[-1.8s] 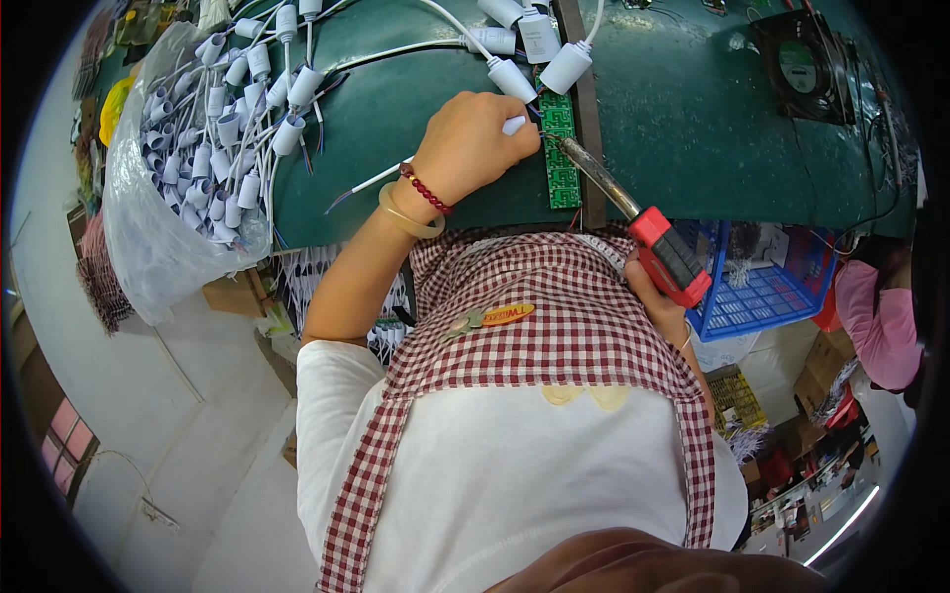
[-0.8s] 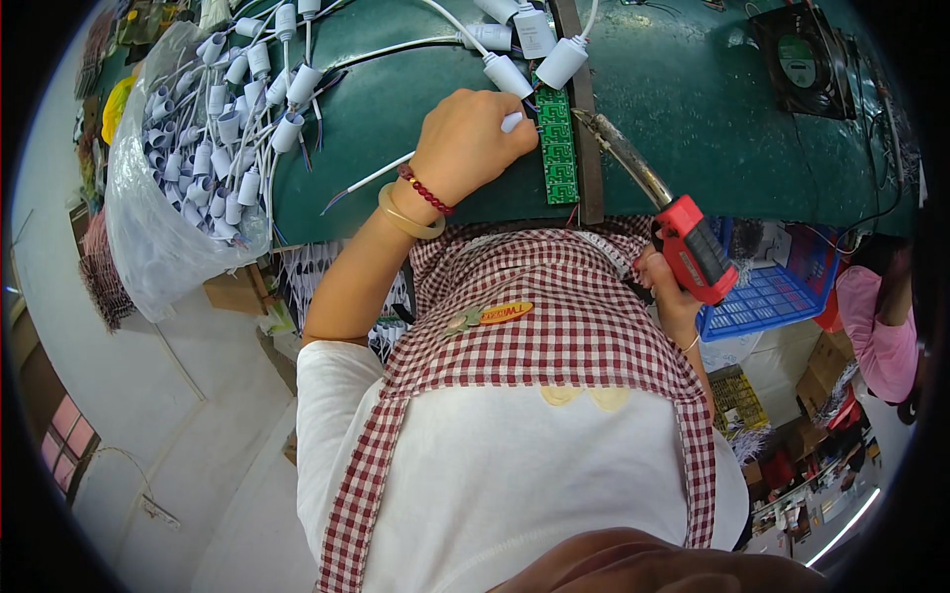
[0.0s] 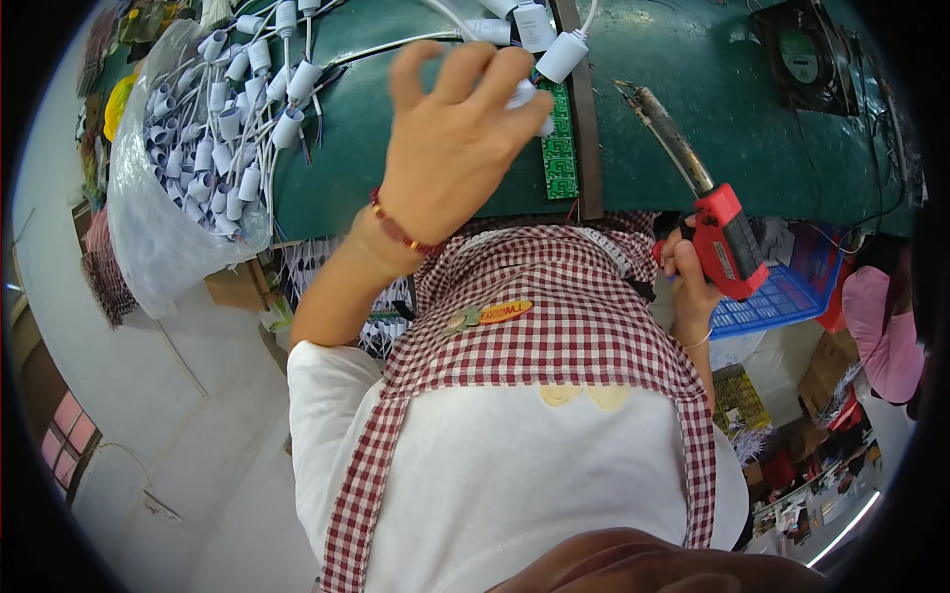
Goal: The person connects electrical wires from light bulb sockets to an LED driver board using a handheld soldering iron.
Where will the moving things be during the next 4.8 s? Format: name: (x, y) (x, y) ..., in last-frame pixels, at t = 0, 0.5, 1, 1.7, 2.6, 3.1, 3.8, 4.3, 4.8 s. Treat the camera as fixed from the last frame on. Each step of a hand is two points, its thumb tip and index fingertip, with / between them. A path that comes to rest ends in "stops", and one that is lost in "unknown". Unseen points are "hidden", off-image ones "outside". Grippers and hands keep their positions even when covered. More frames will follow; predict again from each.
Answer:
red soldering gun: (721, 225) (732, 231) (730, 228) (679, 165) (693, 168) (703, 211) (671, 248) stops
white wired bulb socket: (287, 129) (344, 119) (431, 111) (555, 187) (567, 241) (506, 138) (511, 153) hidden hidden
left hand: (510, 115)/(532, 96) (312, 85)/(303, 66) (437, 83)/(447, 82) (585, 183)/(582, 177) (593, 234)/(596, 225) (522, 138)/(513, 137) (528, 149)/(523, 143) (526, 152)/(521, 147) (524, 144)/(519, 143)
right hand: (679, 243)/(689, 215) (689, 247)/(699, 220) (684, 243)/(695, 214) (602, 197)/(617, 159) (626, 215)/(635, 199) (652, 236)/(661, 222) (634, 267)/(644, 259) stops

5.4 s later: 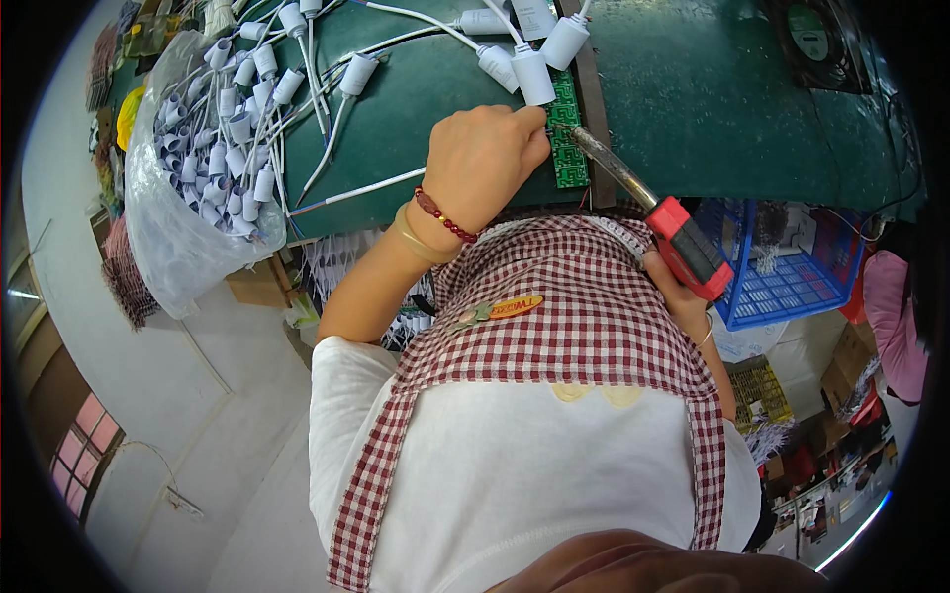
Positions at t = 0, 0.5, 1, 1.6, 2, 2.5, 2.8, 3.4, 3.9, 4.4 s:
red soldering gun: (678, 237) (682, 237) (677, 240) (694, 240) (714, 205) (727, 200) (731, 210) (740, 244) (741, 231) (781, 234)
white wired bulb socket: hidden hidden hidden hidden hidden hidden hidden hidden (521, 130) (568, 101)
left hand: (536, 132)/(526, 132) (537, 129)/(526, 130) (537, 130)/(524, 133) (538, 131)/(522, 134) (536, 125)/(523, 128) (543, 119)/(532, 120) (538, 115)/(527, 116) (533, 110)/(522, 109) (531, 148)/(518, 124) (564, 108)/(595, 98)
right hand: (643, 256)/(655, 246) (644, 258)/(655, 248) (645, 258)/(655, 248) (656, 258)/(665, 250) (671, 228)/(680, 221) (689, 222)/(700, 199) (692, 226)/(704, 206) (702, 253)/(714, 231) (699, 239)/(712, 219) (736, 232)/(748, 213)

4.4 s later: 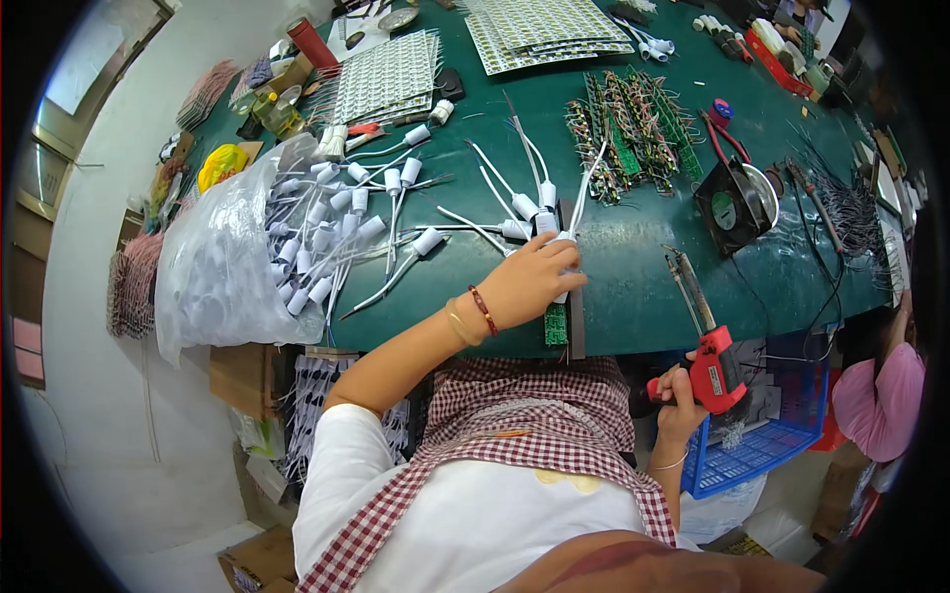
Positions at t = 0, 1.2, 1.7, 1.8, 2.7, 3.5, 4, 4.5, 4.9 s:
red soldering gun: (715, 360) (652, 317) (644, 314) (646, 318) (634, 327) (659, 399) (639, 401) stops
white wired bulb socket: (426, 242) (570, 351) (569, 360) (567, 355) (555, 355) (522, 324) stops
left hand: (558, 294)/(579, 286) (580, 354)/(587, 337) (580, 358)/(583, 345) (580, 357)/(582, 345) (572, 350)/(569, 344) (535, 316)/(530, 317) (535, 320)/(530, 325) stops
right hand: (680, 370)/(688, 355) (606, 344)/(619, 328) (599, 344)/(610, 324) (597, 347)/(611, 325) (586, 351)/(591, 346) (627, 418)/(632, 406) (606, 424)/(613, 415) (603, 428)/(612, 422) (605, 430)/(613, 427)

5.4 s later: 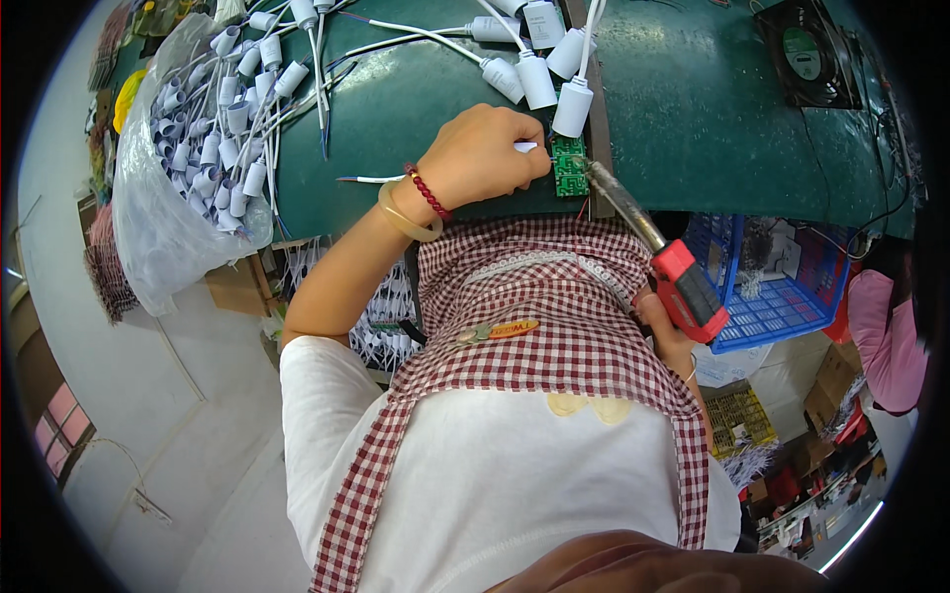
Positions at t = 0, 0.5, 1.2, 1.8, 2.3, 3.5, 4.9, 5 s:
red soldering gun: (681, 279) (685, 275) (686, 272) (686, 273) (687, 273) (704, 272) (752, 238) (754, 229)
white wired bulb socket: (524, 147) (523, 147) (522, 148) (523, 146) (522, 145) (529, 135) (522, 127) (522, 127)
white wired bulb socket: hidden hidden hidden hidden hidden hidden (294, 87) (413, 119)
left hand: (535, 155)/(527, 165) (535, 157)/(525, 164) (532, 155)/(525, 163) (534, 154)/(526, 163) (533, 155)/(525, 164) (505, 148)/(530, 134) (322, 72)/(327, 53) (423, 106)/(430, 95)
right hand: (635, 303)/(643, 296) (641, 297)/(647, 284) (645, 293)/(650, 280) (641, 293)/(646, 288) (643, 291)/(648, 287) (662, 285)/(673, 256) (681, 252)/(703, 209) (675, 248)/(707, 202)

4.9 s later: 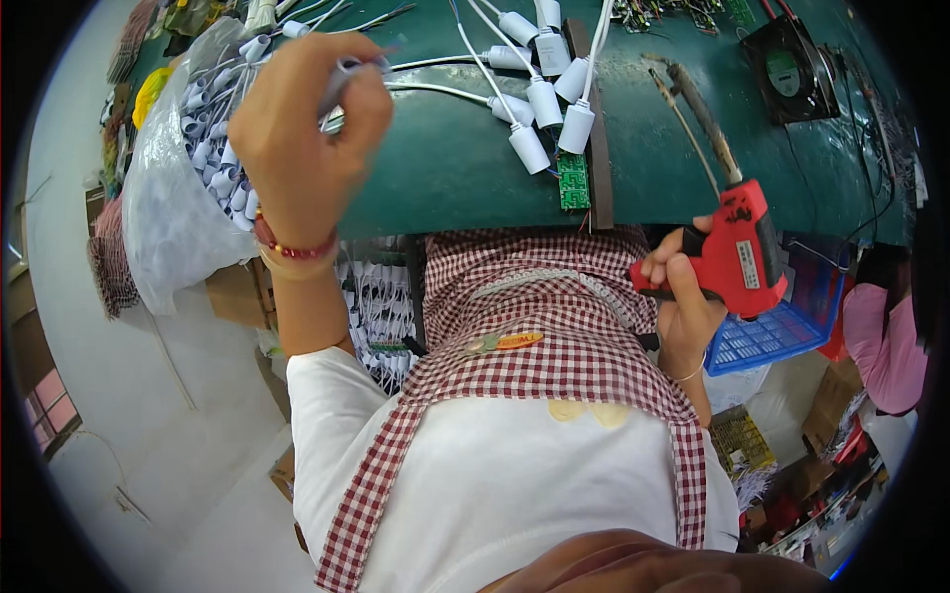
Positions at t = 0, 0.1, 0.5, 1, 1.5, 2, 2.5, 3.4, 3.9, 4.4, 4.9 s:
red soldering gun: (739, 237) (741, 227) (674, 203) (647, 230) (728, 235) (698, 293) (674, 296) (665, 296) (664, 296) (672, 297) (683, 293)
white wired bulb socket: (341, 82) (439, 123) (565, 227) (549, 209) (536, 195) (533, 193) (531, 193) (532, 189) stops
left hand: (367, 72)/(374, 57) (449, 112)/(455, 103) (591, 224)/(580, 224) (577, 266)/(585, 256) (550, 194)/(545, 189) (544, 191)/(536, 185) stops
right hand: (675, 254)/(693, 215) (668, 250)/(696, 207) (604, 231)/(625, 196) (614, 245)/(631, 205) (666, 247)/(675, 239) (654, 302)/(663, 295) (637, 315)/(647, 304) (632, 314)/(642, 306) (633, 314)/(640, 306) (636, 318)/(641, 306) (641, 316)/(647, 306)

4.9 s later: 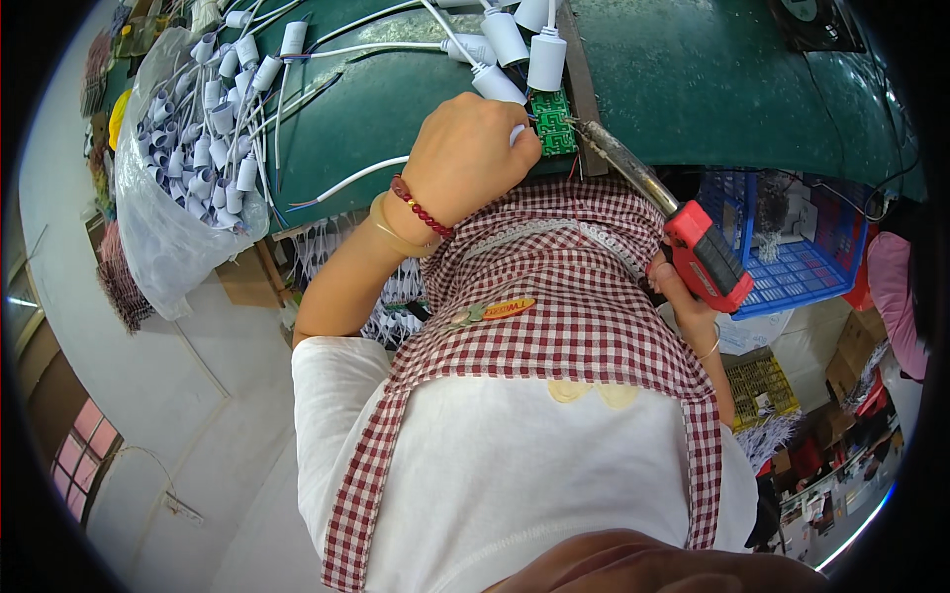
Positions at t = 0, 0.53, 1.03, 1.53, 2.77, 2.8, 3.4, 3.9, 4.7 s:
red soldering gun: (698, 245) (677, 248) (693, 251) (694, 249) (784, 232) (791, 236) (826, 254) (831, 241) (836, 203)
green LED driver board strip: (552, 122) (552, 122) (552, 122) (552, 122) (539, 98) (536, 96) (545, 119) hidden hidden
white wired bulb socket: (499, 86) (499, 86) (499, 86) (499, 86) (499, 86) (499, 86) (439, 53) hidden hidden
white wired bulb socket: (515, 133) (512, 135) (515, 134) (509, 137) (484, 142) (484, 142) (472, 127) (464, 118) (486, 71)
left hand: (522, 134)/(512, 134) (523, 133)/(507, 136) (524, 132)/(506, 137) (519, 134)/(506, 135) (573, 165)/(583, 134) (586, 166)/(593, 136) (544, 39)/(530, 35) (542, 46)/(523, 44) outside
right hand: (652, 270)/(658, 258) (642, 273)/(647, 260) (650, 276)/(654, 263) (654, 271)/(658, 258) (734, 239)/(748, 212) (742, 239)/(756, 211) (787, 242)/(803, 226) (783, 229)/(801, 209) (788, 187)/(797, 159)

